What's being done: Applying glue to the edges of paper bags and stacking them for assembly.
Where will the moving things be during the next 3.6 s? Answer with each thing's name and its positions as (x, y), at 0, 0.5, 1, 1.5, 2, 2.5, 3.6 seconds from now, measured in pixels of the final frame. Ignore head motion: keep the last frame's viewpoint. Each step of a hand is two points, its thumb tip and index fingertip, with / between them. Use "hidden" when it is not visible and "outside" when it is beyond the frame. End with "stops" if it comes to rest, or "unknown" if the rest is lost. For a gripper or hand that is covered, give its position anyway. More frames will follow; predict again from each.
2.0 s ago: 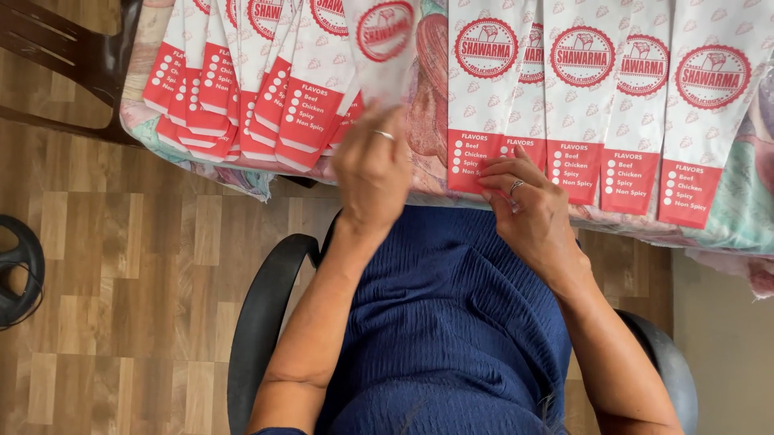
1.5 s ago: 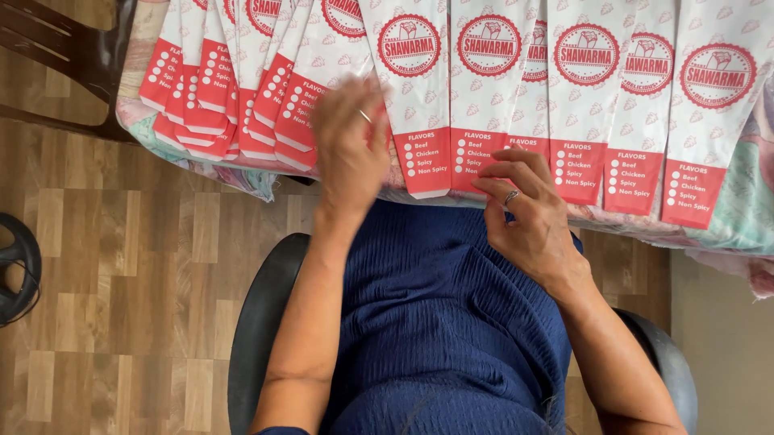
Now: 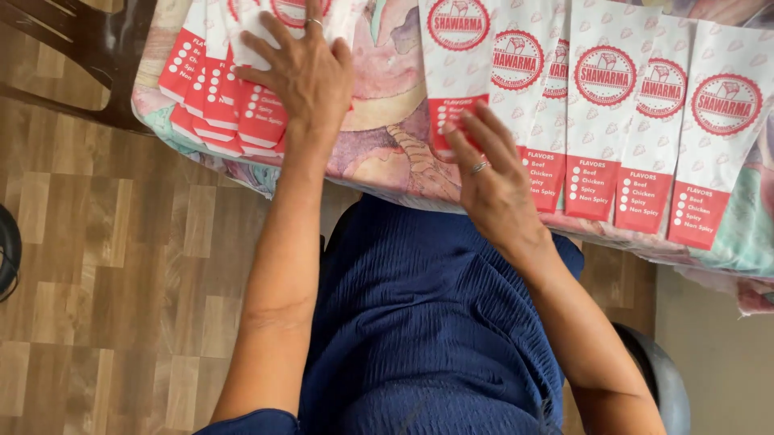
red and white shawarma paper bag: (460, 46) (450, 57) (447, 59) (444, 57) (423, 57) (366, 76) (366, 76)
red and white shawarma paper bag: (284, 27) (280, 35) (280, 35) (280, 35) (280, 35) (280, 29) (387, 69)
left hand: (338, 42)/outside (442, 180)/(442, 159) (432, 192)/(438, 179) (429, 181)/(428, 177) (413, 173)/(430, 168) (270, 99)/(275, 56) (333, 113)/(345, 81)
right hand: (455, 149)/(447, 126) (498, 160)/(499, 137) (445, 195)/(458, 172) (442, 183)/(447, 186) (445, 181)/(448, 174) (449, 184)/(447, 176) (378, 195)/(374, 163)

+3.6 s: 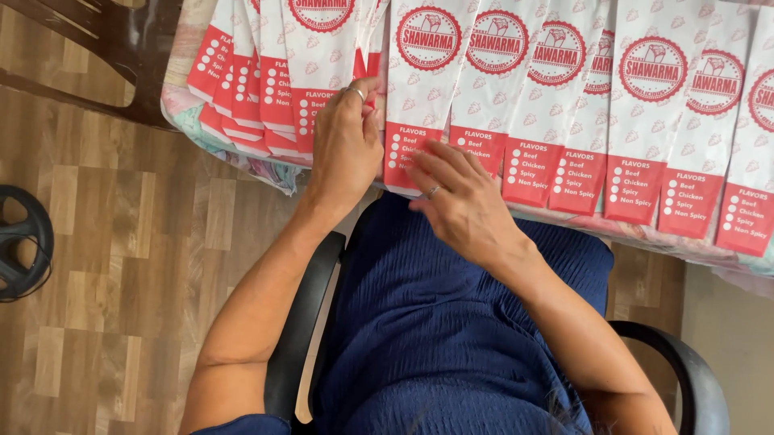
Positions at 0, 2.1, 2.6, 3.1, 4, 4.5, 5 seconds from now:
red and white shawarma paper bag: (423, 70) (491, 54) hidden hidden hidden hidden hidden
red and white shawarma paper bag: hidden (368, 39) (404, 47) (380, 50) (443, 66) stops
left hand: (366, 115)/(380, 82) (326, 117)/(344, 77) (331, 115)/(346, 80) (358, 119)/(347, 81) (438, 167)/(446, 134) (448, 164)/(460, 136) (424, 173)/(449, 148)
right hand: (411, 200)/(409, 168) (505, 103)/(532, 41) unknown

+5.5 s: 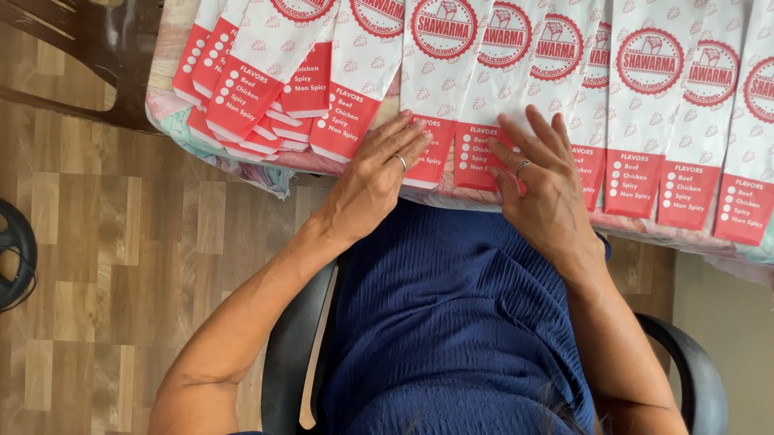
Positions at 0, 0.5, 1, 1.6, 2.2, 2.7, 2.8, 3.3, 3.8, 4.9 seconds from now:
left hand: (406, 157)/(429, 138) (410, 180)/(412, 177) (416, 168)/(414, 164) (400, 187)/(387, 140) (362, 179)/(362, 155) (356, 161)/(356, 157) (354, 154)/(355, 150) unknown
right hand: (495, 164)/(487, 141) (425, 187)/(431, 181) (424, 175)/(433, 175) (437, 180)/(419, 160) (407, 179)/(388, 161) (367, 165)/(373, 166) (369, 163)/(376, 164) (383, 165)/(369, 156) (325, 123)/(325, 96) (326, 129)/(348, 81)

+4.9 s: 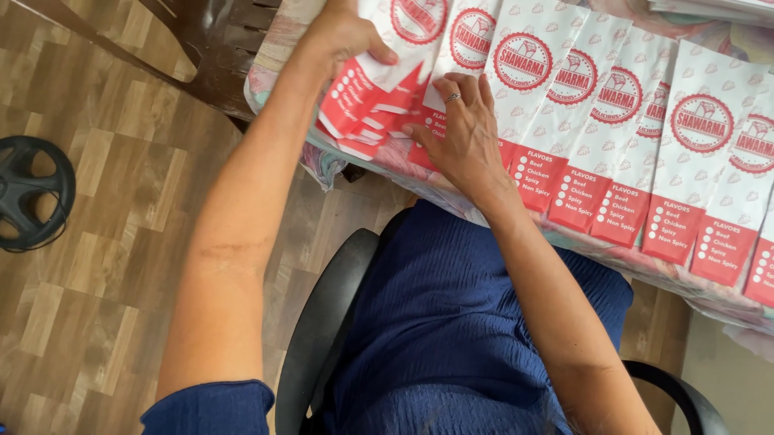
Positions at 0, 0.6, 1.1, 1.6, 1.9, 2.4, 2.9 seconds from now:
red and white shawarma paper bag: hidden (417, 37) (414, 36) (414, 42) (407, 58) (405, 62) (403, 63)
fanned pile of paper bags: (381, 58) (317, 39) (309, 54) stops
left hand: (397, 56)/(380, 26) (333, 42)/(318, 33) (427, 83)/(427, 67) (405, 110)/(412, 84) (378, 126)/(392, 97) (381, 130)/(391, 111) (370, 143)/(371, 141)
right hand: (403, 125)/(434, 86) (410, 118)/(428, 87) (437, 124)/(448, 92) (433, 140)/(449, 95) (433, 135)/(450, 95) (383, 159)/(388, 138) (383, 152)/(393, 155)

